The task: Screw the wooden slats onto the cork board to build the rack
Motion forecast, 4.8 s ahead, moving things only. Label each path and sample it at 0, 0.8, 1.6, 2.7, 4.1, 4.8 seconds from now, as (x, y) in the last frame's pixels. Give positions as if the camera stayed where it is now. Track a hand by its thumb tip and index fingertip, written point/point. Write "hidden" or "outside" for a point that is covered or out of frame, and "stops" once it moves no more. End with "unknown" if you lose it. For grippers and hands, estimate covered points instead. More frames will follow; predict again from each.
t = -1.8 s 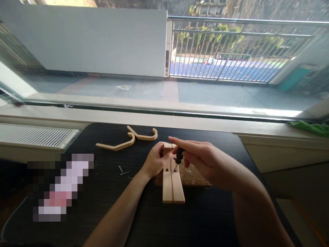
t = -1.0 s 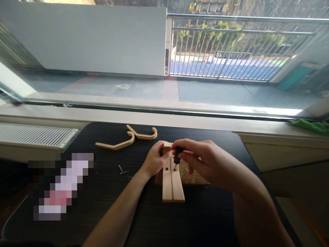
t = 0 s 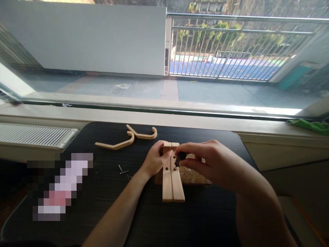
right hand: (181, 161)/(173, 156) (175, 162)/(172, 157) (173, 159)/(178, 158) (170, 159)/(173, 149) (181, 160)/(165, 154) (180, 161)/(163, 152)

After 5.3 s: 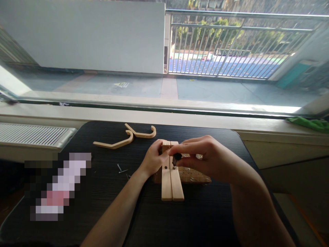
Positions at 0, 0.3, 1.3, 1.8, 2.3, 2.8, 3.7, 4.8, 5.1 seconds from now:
right hand: (176, 164)/(165, 157) (174, 160)/(165, 154) (175, 166)/(173, 161) (173, 166)/(173, 160) (173, 166)/(176, 161) (173, 160)/(171, 154) (178, 157)/(159, 154) (180, 162)/(167, 157) (178, 168)/(167, 162)

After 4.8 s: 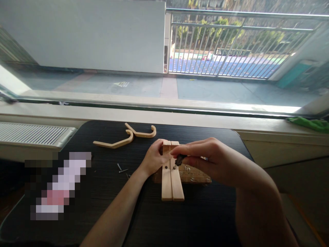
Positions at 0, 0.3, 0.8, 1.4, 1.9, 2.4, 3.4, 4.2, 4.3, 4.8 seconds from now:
right hand: (181, 161)/(167, 156) (179, 167)/(168, 161) (177, 168)/(170, 162) (174, 169)/(172, 160) (174, 159)/(167, 148) (180, 156)/(167, 156) (179, 161)/(170, 159) (176, 160)/(174, 156) stops

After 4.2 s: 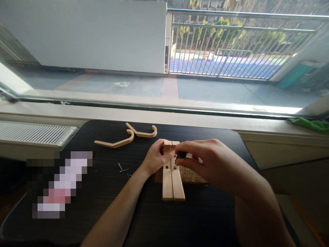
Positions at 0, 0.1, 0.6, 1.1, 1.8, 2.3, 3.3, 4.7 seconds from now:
right hand: (178, 160)/(175, 157) (177, 161)/(175, 156) (177, 162)/(177, 158) (175, 155)/(177, 152) (182, 156)/(164, 147) (179, 157)/(169, 158) (176, 159)/(173, 155) (174, 163)/(178, 156)

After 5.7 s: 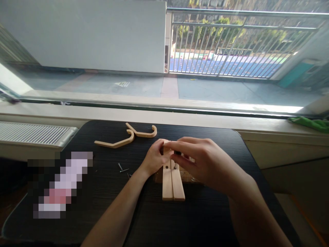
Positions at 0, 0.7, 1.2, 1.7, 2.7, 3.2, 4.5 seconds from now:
right hand: (174, 156)/(166, 155) (182, 157)/(170, 153) (182, 158)/(174, 153) (182, 160)/(178, 154) (178, 160)/(176, 152) (177, 157)/(161, 148) (177, 164)/(168, 159)

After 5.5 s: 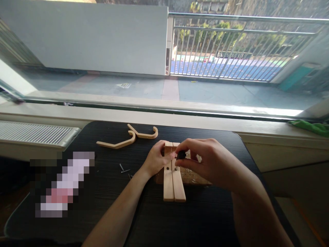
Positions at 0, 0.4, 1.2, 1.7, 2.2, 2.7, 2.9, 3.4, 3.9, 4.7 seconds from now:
right hand: (176, 161)/(176, 156) (175, 162)/(180, 157) (175, 156)/(168, 145) (182, 155)/(164, 150) (179, 160)/(170, 156) (178, 162)/(174, 156) (178, 160)/(173, 153) (178, 157)/(168, 151) (183, 157)/(170, 153) (182, 159)/(164, 155)

